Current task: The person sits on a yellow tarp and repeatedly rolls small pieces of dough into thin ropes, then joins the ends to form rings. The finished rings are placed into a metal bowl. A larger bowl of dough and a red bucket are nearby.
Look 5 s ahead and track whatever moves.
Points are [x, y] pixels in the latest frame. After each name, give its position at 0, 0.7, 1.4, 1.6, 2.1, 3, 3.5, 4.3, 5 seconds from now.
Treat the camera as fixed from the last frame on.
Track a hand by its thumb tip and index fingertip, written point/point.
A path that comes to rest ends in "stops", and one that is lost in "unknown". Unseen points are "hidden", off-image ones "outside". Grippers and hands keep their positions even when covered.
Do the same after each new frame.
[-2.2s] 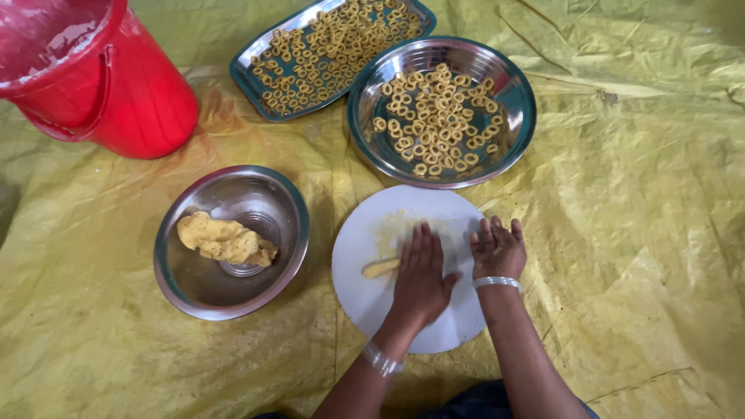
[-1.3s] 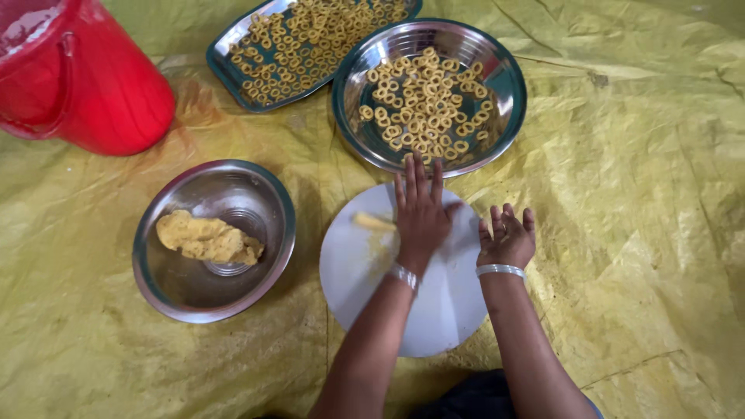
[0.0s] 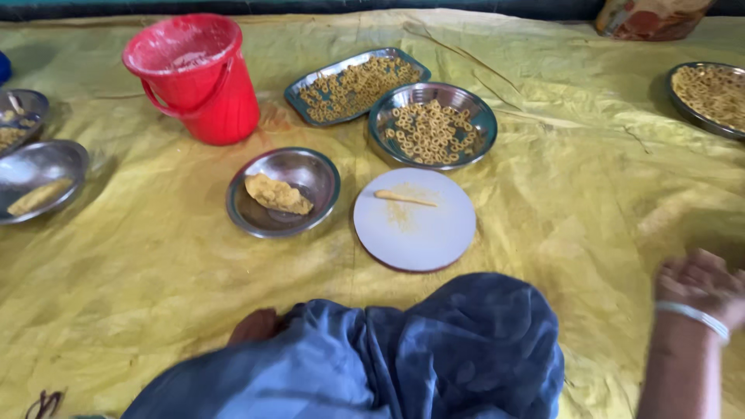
thin yellow dough rope: [404, 199] [404, 199] [404, 199] [404, 199] [422, 183] [402, 211] [413, 214] [430, 219] [435, 220]
left hand: [259, 348]/[269, 356] [263, 365]/[272, 364] [139, 264]/[143, 255] [267, 187]/[274, 184] [385, 225]/[374, 182] [380, 206]/[385, 169] [375, 188]/[372, 177] [379, 187]/[378, 172] [374, 186]/[378, 174]
right hand: [731, 273]/[711, 270] outside [523, 166]/[513, 161] [456, 158]/[450, 156] [395, 178]/[416, 154] [392, 210]/[410, 179] [391, 194]/[408, 159] [390, 224]/[408, 192] [396, 227]/[413, 196]

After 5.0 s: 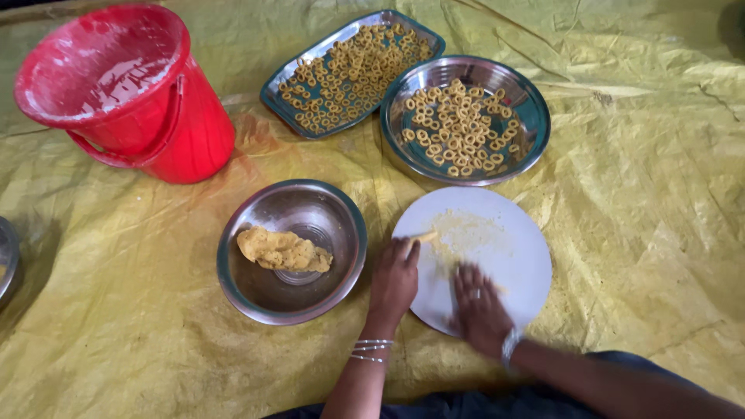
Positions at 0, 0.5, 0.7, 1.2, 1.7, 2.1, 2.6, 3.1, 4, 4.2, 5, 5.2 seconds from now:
thin yellow dough rope: [489, 286] [471, 266] [481, 273] [472, 269] [469, 251] [474, 257] [482, 252] [488, 255] [490, 254] [490, 253] [489, 248] [489, 247]
short tapered dough piece: [423, 237] [415, 235] [413, 237] [455, 196] [466, 199] stops
left hand: [413, 263]/[415, 245] [411, 266]/[396, 228] [411, 268]/[385, 225] [420, 309]/[408, 252] [417, 319]/[396, 246] [418, 320]/[396, 247] [417, 313]/[402, 248] [420, 314]/[404, 250] [423, 275]/[410, 266] [428, 280]/[415, 272] [427, 269]/[408, 253] [427, 272]/[415, 257]
right hand: [445, 306]/[459, 262] [436, 284]/[460, 235] [435, 274]/[443, 228] [459, 196]/[455, 182] [431, 259]/[449, 211] [440, 262]/[456, 216] [458, 250]/[484, 209] [472, 256]/[498, 219] [471, 264]/[489, 225] [458, 294]/[454, 248] [459, 275]/[462, 236] [473, 262]/[488, 223]

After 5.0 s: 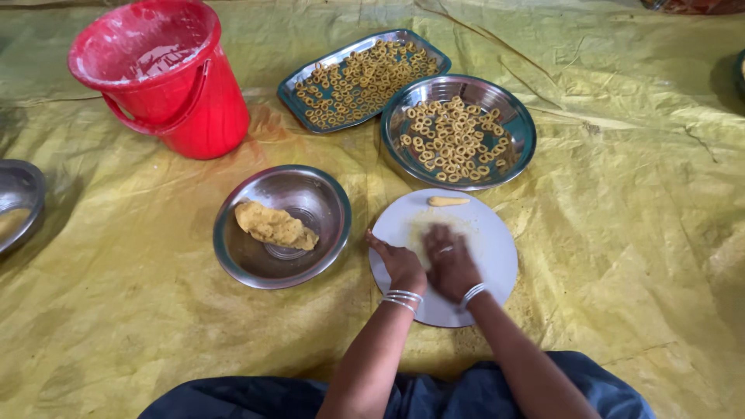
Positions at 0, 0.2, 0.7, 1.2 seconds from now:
right hand: [433, 265]/[440, 229] [447, 254]/[463, 219] [433, 260]/[445, 226] [475, 236]/[495, 212]

